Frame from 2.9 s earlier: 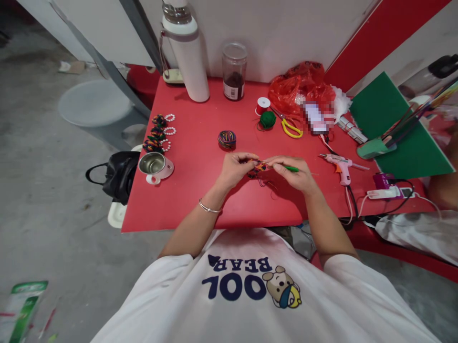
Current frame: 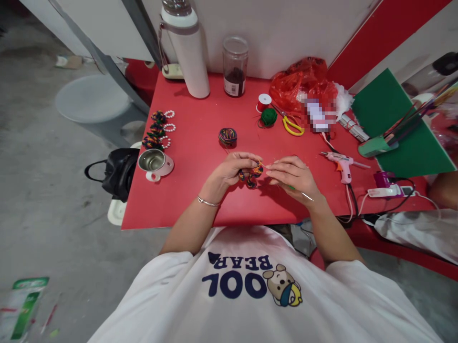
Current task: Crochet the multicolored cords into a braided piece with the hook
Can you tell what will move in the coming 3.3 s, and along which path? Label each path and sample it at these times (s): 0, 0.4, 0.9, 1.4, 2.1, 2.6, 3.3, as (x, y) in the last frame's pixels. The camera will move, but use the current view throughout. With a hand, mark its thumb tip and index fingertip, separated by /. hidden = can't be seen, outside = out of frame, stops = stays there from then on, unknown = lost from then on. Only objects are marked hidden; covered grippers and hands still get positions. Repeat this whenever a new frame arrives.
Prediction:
green-handled crochet hook: (289, 188) (293, 178) (290, 178) (288, 180) (290, 185) (293, 183) (285, 172)
right hand: (269, 183)/(264, 176) (274, 173)/(268, 168) (273, 173)/(267, 168) (270, 176)/(264, 169) (270, 180)/(265, 174) (272, 180)/(266, 175) (277, 167)/(270, 166)

